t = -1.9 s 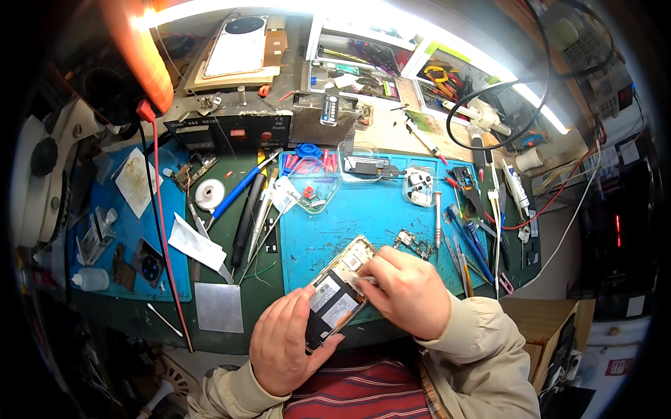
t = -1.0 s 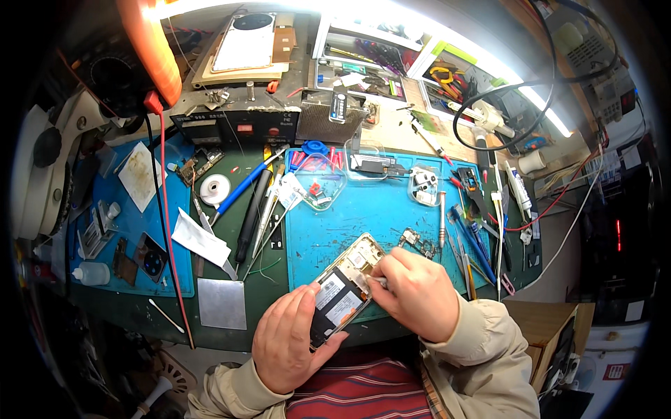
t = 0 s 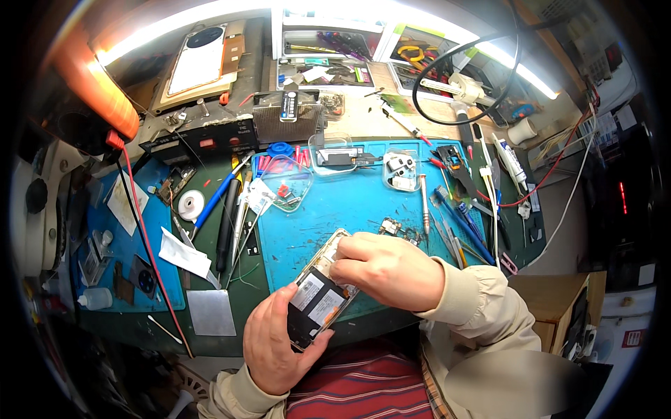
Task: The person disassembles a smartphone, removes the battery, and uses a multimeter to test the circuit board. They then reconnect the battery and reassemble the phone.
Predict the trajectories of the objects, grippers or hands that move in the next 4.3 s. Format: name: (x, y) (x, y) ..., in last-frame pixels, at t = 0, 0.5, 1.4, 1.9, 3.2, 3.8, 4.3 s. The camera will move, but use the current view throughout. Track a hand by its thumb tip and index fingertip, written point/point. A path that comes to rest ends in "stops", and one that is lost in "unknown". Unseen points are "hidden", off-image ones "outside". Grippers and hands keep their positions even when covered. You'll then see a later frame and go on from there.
opened smartphone: (319, 291) (319, 292) (317, 291) (321, 291) (298, 216) (309, 244) hidden
phone circuit board: (399, 229) (399, 229) (399, 229) (399, 229) (406, 240) (328, 195) (323, 204)
left hand: (322, 333)/(280, 289) (316, 332)/(275, 287) (314, 334)/(272, 288) (317, 341)/(279, 288) (294, 227)/(292, 189) (307, 249)/(308, 212) unknown
right hand: (355, 285)/(346, 276) (353, 282)/(344, 272) (348, 270)/(350, 263) (502, 215)/(504, 197) (427, 245)/(426, 233) (366, 195)/(360, 180) (357, 201)/(352, 188)

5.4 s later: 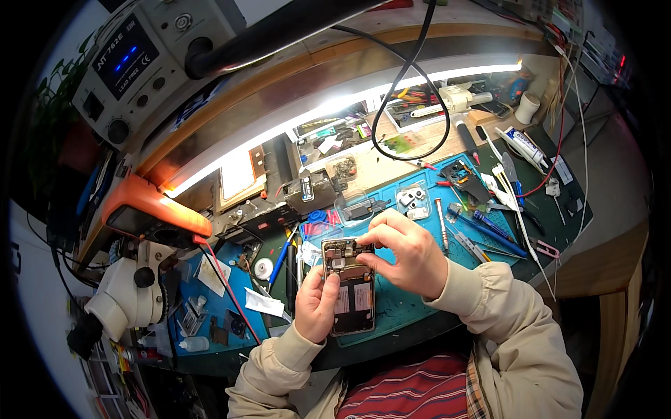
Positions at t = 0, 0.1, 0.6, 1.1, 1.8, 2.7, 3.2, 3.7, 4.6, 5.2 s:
phone circuit board: (346, 255) (346, 255) (346, 257) (346, 259) (343, 262) (341, 268) (338, 271) (342, 269) (321, 271) (319, 288)
left hand: (334, 278)/(342, 268) (333, 278)/(342, 268) (333, 279)/(341, 269) (335, 283)/(342, 271) (349, 288)/(350, 267) (349, 292)/(350, 276) (348, 293)/(346, 273) (348, 292)/(350, 274) (315, 275)/(306, 251) (342, 294)/(327, 274)
right hand: (364, 259)/(367, 244) (364, 259)/(367, 244) (364, 260)/(364, 240) (362, 261)/(356, 246) (358, 261)/(356, 253) (355, 266)/(351, 254) (355, 268)/(349, 255) (353, 280)/(350, 257) (361, 276)/(349, 260) (361, 289)/(351, 275)

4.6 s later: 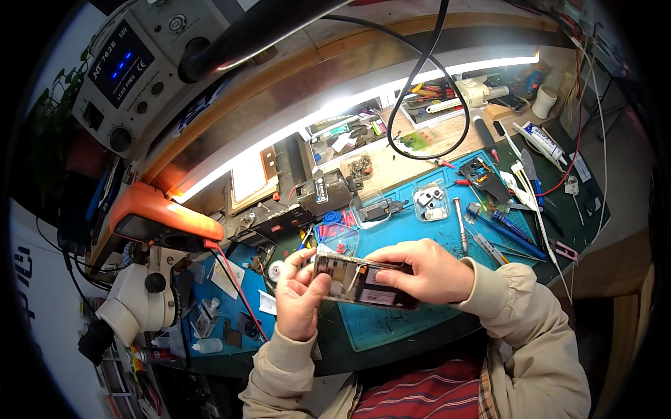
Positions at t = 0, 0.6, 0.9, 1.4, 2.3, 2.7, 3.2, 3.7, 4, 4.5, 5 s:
opened smartphone: (363, 282) (362, 295) (362, 296) (362, 298) (374, 300) (396, 302) (406, 291) (408, 298) stops
phone circuit board: (335, 274) (334, 292) (334, 292) (333, 294) (345, 292) (368, 299) (384, 299) (379, 307) stops
red multimeter probe: hidden hidden hidden hidden hidden hidden hidden hidden (493, 348) (573, 325) (578, 298)
cotton swab: hidden hidden hidden hidden hidden hidden (267, 369) (267, 369) (267, 369) (261, 358) (260, 297)
left hand: (330, 280)/(321, 254) (358, 298)/(342, 278) (356, 298)/(345, 284) (357, 299)/(343, 288) (362, 294)/(354, 279) (382, 301)/(375, 283) (279, 384)/(260, 383) (331, 407)/(347, 402) (250, 404)/(264, 402) (270, 358)/(264, 366) (250, 297)/(246, 303)
right hand: (377, 281)/(365, 264) (377, 294)/(366, 279) (377, 296)/(365, 282) (378, 299)/(363, 285) (373, 291)/(373, 282) (387, 279)/(388, 274) (403, 271)/(405, 267) (380, 406)/(364, 390) (487, 344)/(480, 339) (576, 324)/(576, 301) (579, 310)/(581, 290)

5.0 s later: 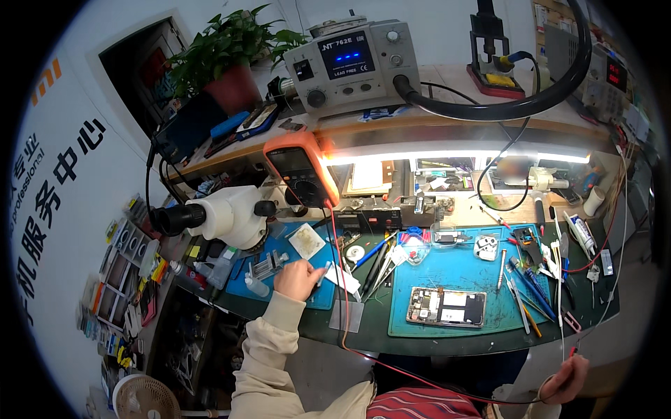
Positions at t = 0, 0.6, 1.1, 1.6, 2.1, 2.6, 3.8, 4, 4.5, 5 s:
red multimeter probe: (570, 360) (561, 334) (560, 331) (561, 326) (561, 306) (561, 306) (554, 313) (552, 314) (547, 318) (560, 321)
black multimeter probe: hidden (568, 331) (568, 327) (571, 323) (574, 300) (573, 301) (568, 306) (567, 307) (564, 313) (575, 315)
left hand: (316, 266)/(308, 269) (304, 206)/(280, 184) (295, 205)/(277, 185) (282, 280)/(298, 272) (256, 360)/(254, 356) (242, 355)/(253, 353) (259, 363)/(260, 362) (254, 363)/(256, 363) (254, 360)/(259, 361) (311, 234)/(307, 231)
right hand: (569, 371)/(575, 356) (595, 351)/(576, 333) (593, 343)/(573, 331) (597, 334)/(576, 324) (600, 309)/(585, 292) (601, 307)/(585, 292) (596, 314)/(578, 302) (595, 315)/(576, 305) (590, 319)/(571, 309) (596, 345)/(581, 313)

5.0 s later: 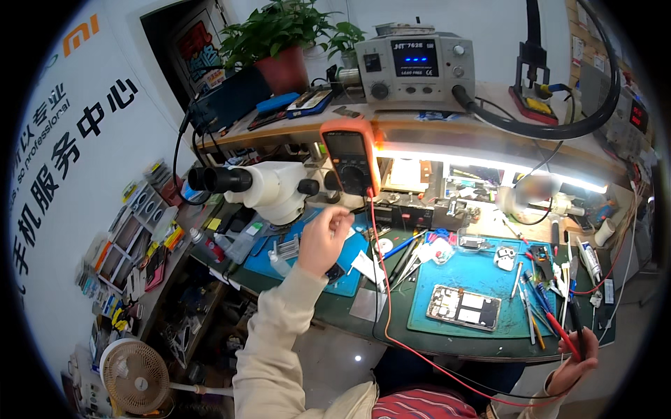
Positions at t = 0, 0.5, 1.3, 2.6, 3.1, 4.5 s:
red multimeter probe: (563, 335) (555, 329) (537, 321) (429, 323) (494, 309) (486, 314)
black multimeter probe: (578, 331) (570, 325) (558, 340) (420, 261) (415, 296) hidden
left hand: (348, 220)/(343, 216) (361, 186)/(354, 193) (352, 175)/(355, 188) (401, 254)/(423, 245) (438, 293)/(447, 283) unknown
right hand: (594, 361)/(582, 331) (570, 340)/(573, 319) (551, 335)/(559, 317) (421, 357)/(421, 326) (474, 299)/(475, 294) (469, 304)/(469, 300)

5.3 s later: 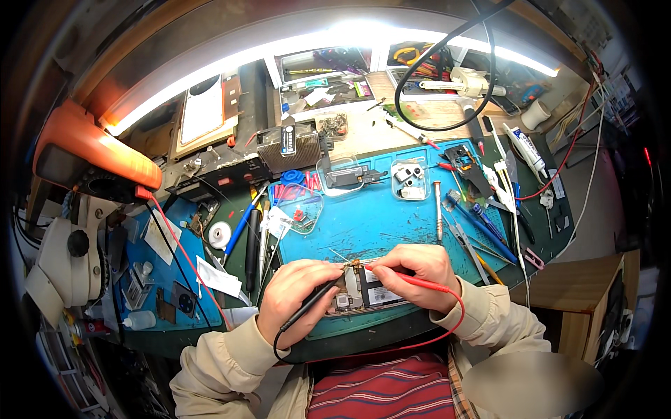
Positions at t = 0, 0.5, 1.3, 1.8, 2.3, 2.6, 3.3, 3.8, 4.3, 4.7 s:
red multimeter probe: (411, 280) (412, 280) (417, 273) (417, 269) (417, 263) (414, 269) (415, 272) (415, 272) (428, 267) (446, 319)
black multimeter probe: (309, 303) (308, 304) (315, 295) (318, 292) (322, 288) (315, 294) (314, 295) (312, 296) (307, 294) (278, 320)
left hand: (330, 291)/(339, 273) (331, 292)/(339, 274) (339, 286)/(345, 267) (339, 287)/(347, 267) (343, 283)/(347, 266) (340, 286)/(346, 269) (339, 287)/(342, 270) (338, 287)/(341, 270) (331, 286)/(335, 270) (300, 282)/(309, 277)
right hand: (378, 272)/(376, 267) (377, 272)/(375, 267) (379, 267)/(381, 264) (381, 264)/(382, 263) (383, 259)/(381, 258) (381, 264)/(380, 260) (380, 265)/(378, 261) (377, 266)/(378, 262) (391, 257)/(388, 256) (419, 298)/(422, 288)

